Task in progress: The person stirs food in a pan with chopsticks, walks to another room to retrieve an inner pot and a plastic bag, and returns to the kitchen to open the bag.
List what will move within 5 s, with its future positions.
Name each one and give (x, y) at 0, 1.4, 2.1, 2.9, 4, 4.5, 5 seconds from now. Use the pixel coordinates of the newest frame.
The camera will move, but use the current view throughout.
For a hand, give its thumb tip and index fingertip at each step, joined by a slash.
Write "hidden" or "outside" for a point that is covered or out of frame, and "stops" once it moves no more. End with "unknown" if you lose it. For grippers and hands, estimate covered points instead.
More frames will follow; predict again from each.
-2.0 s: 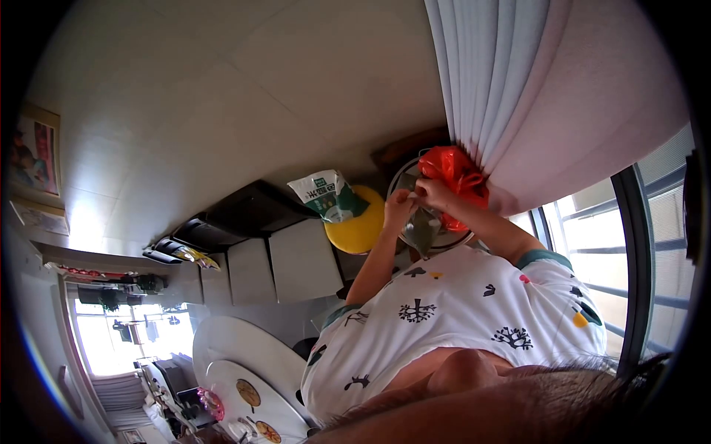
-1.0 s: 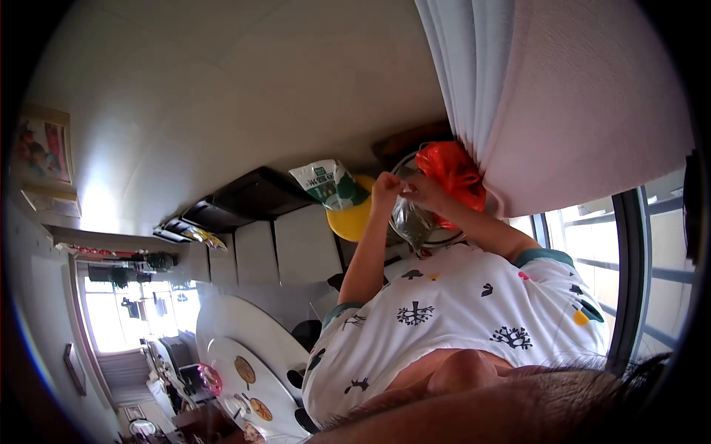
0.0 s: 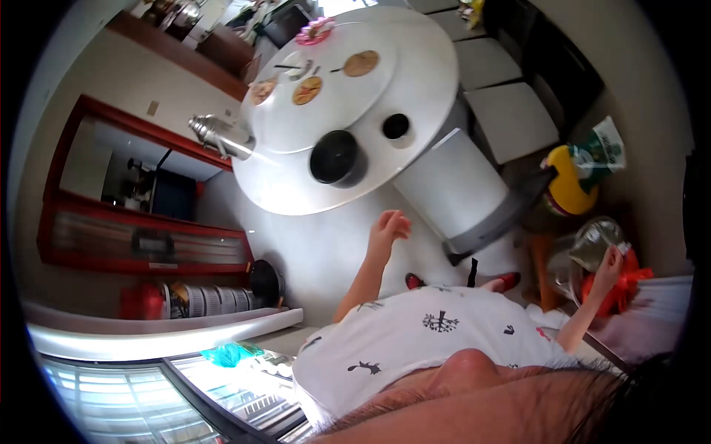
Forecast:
black inner pot: (337, 159) (193, 237) (179, 189) (164, 202) (136, 218) stops
left hand: (401, 215)/(406, 216) (214, 252)/(215, 251) (198, 208)/(197, 204) (175, 203)/(176, 202) (140, 221)/(141, 224) (139, 225)/(141, 226) (135, 228)/(133, 230)
right hand: (609, 250)/(612, 245) (213, 211)/(214, 213) (181, 182)/(180, 183) (172, 173)/(172, 173) (159, 199)/(161, 199) (147, 210)/(147, 210) (142, 229)/(142, 230)

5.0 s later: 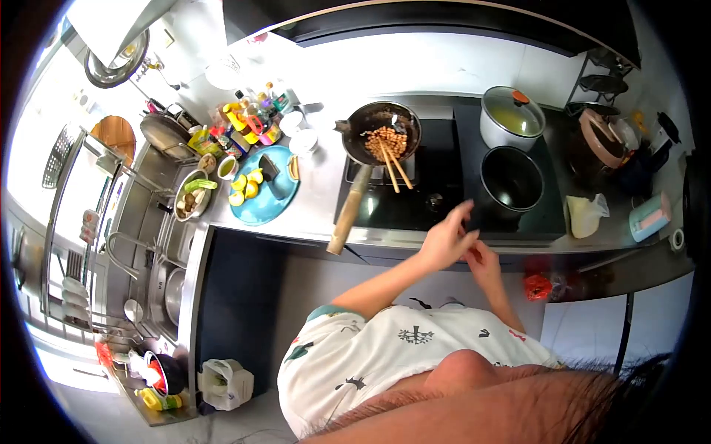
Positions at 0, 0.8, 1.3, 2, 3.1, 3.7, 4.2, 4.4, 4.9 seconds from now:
frying pan with wooden handle: (381, 134) (378, 128) (371, 123) (374, 126) stops
pair of wooden chopsticks: (393, 166) (398, 144) (411, 136) (408, 141) (380, 148) (400, 156) (419, 147) (412, 148) (408, 153)
left hand: (474, 235)/(468, 201) (337, 205)/(358, 212) (339, 193)/(355, 203) (340, 196)/(358, 206) (344, 198)/(364, 208) stops
right hand: (464, 250)/(463, 246) (400, 153)/(401, 147) (422, 140)/(420, 136) (416, 145)/(414, 140) (385, 151)/(384, 146) (406, 161)/(405, 155) (425, 149)/(424, 145) (417, 152)/(416, 147) (414, 156)/(413, 153)

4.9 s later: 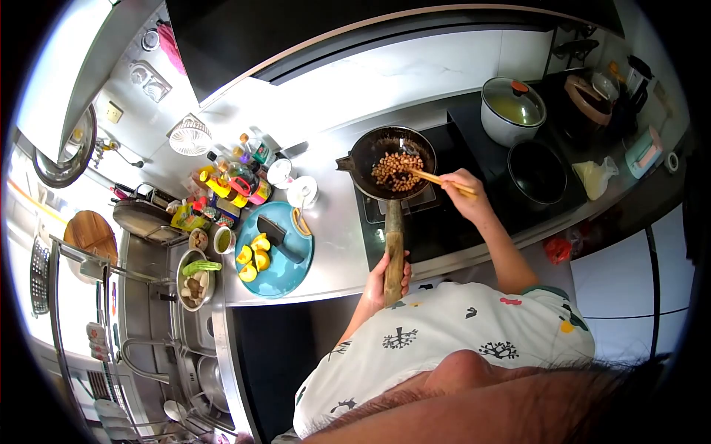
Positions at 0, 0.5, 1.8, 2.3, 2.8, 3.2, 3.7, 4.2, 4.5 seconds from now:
pair of wooden chopsticks: (440, 182) (427, 200) (428, 183) (448, 179) (441, 188) (443, 190) (435, 195) (440, 199) (440, 199)
right hand: (446, 183)/(444, 179) (431, 200)/(427, 197) (435, 185)/(431, 181) (453, 179)/(451, 176) (443, 190)/(442, 187) (443, 199)/(441, 192) (435, 216)/(431, 198) (493, 258)/(494, 247) (616, 210)/(616, 213)

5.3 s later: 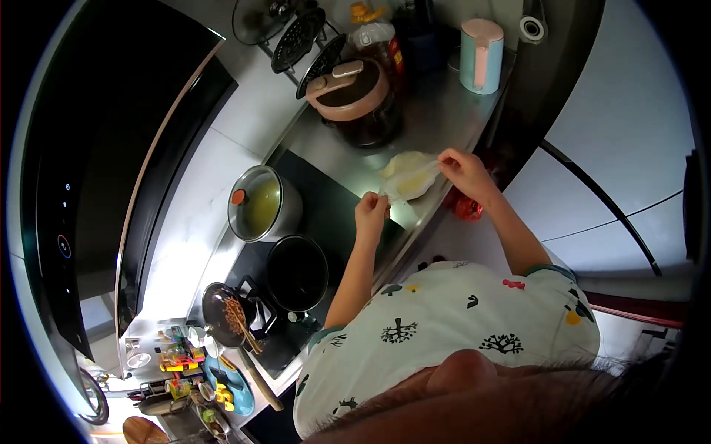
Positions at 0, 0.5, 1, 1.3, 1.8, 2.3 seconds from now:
left hand: (385, 196)/(385, 201) (398, 200)/(401, 202) (410, 175)/(412, 181) (408, 180)/(411, 178) (392, 193)/(393, 199) (396, 185)/(398, 193)
right hand: (440, 165)/(443, 163) (401, 184)/(396, 176) (398, 188)/(399, 183) (395, 192)/(399, 189) (387, 187)/(392, 191) (389, 173)/(388, 176)

